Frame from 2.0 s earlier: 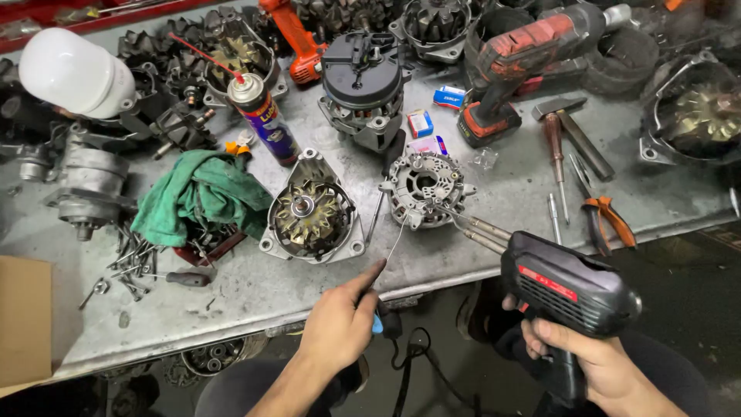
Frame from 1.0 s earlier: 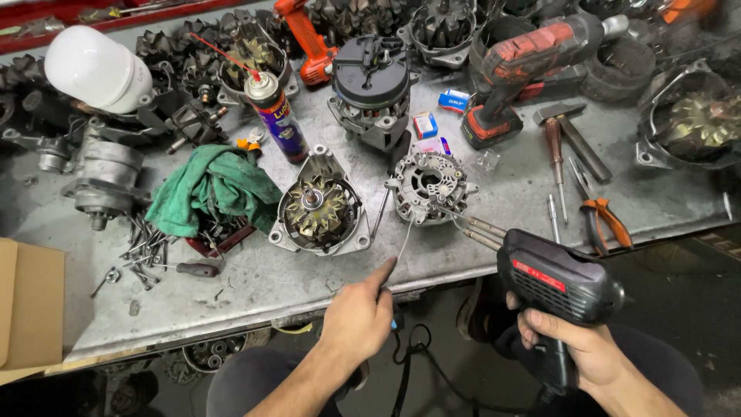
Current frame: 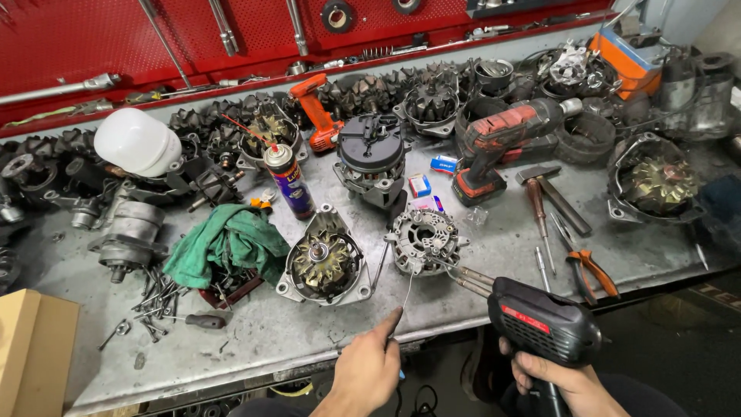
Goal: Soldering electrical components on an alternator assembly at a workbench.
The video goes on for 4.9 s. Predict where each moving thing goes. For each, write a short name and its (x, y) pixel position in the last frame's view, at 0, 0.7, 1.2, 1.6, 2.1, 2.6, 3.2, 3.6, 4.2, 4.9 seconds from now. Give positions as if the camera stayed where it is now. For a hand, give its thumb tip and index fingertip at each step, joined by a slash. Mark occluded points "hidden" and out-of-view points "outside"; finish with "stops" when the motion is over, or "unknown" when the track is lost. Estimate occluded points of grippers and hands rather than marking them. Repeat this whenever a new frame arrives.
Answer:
right hand: (521, 362)/(510, 324) (522, 366)/(510, 330) (525, 366)/(509, 337) (525, 366)/(509, 343) (526, 368)/(512, 324) (526, 369)/(513, 322) (527, 368)/(513, 325) stops

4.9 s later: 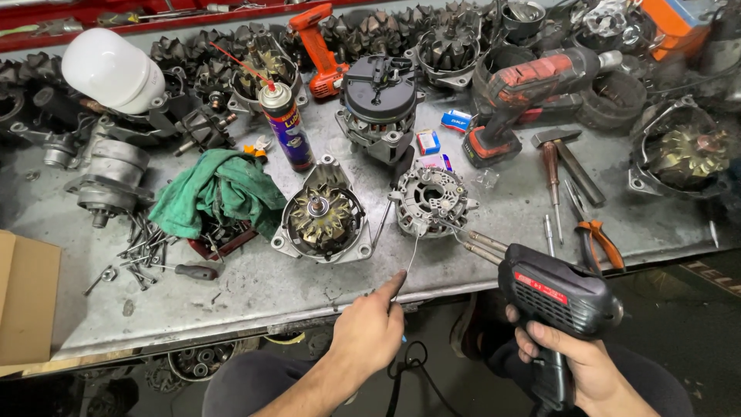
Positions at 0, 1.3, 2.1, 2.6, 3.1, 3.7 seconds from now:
black soldering gun with red label: (553, 293) (556, 292) (556, 292) (560, 288) (562, 284) (567, 283)
right hand: (534, 333)/(518, 293) (537, 331)/(522, 290) (538, 328)/(520, 290) (549, 320)/(525, 279) (558, 314)/(529, 277) (561, 316)/(531, 273)

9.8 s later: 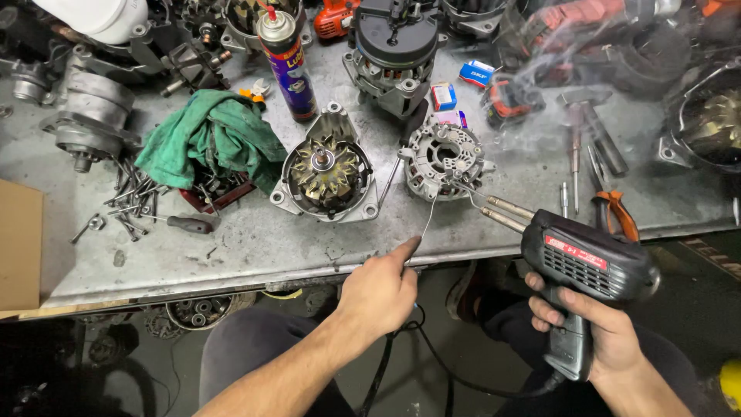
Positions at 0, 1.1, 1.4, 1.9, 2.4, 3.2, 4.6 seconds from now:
black soldering gun with red label: (582, 261) (582, 260) (579, 259) (579, 262) (579, 261) (579, 262) (565, 269)
right hand: (564, 300)/(542, 254) (560, 299)/(538, 256) (558, 298)/(538, 257) (556, 300)/(538, 260) (557, 299)/(539, 260) (556, 300)/(537, 260) (536, 313)/(530, 262)

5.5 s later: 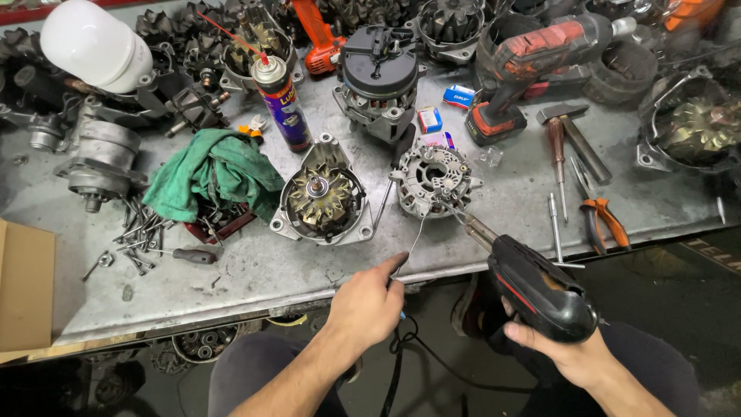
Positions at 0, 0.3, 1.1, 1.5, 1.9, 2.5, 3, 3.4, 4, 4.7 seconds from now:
right hand: (509, 334)/(510, 300) (509, 333)/(509, 301) (514, 330)/(512, 284) (515, 329)/(514, 284) (515, 331)/(514, 287) (513, 331)/(512, 286) (512, 329)/(510, 285) (514, 329)/(513, 284) (511, 332)/(509, 290) (513, 329)/(512, 284)

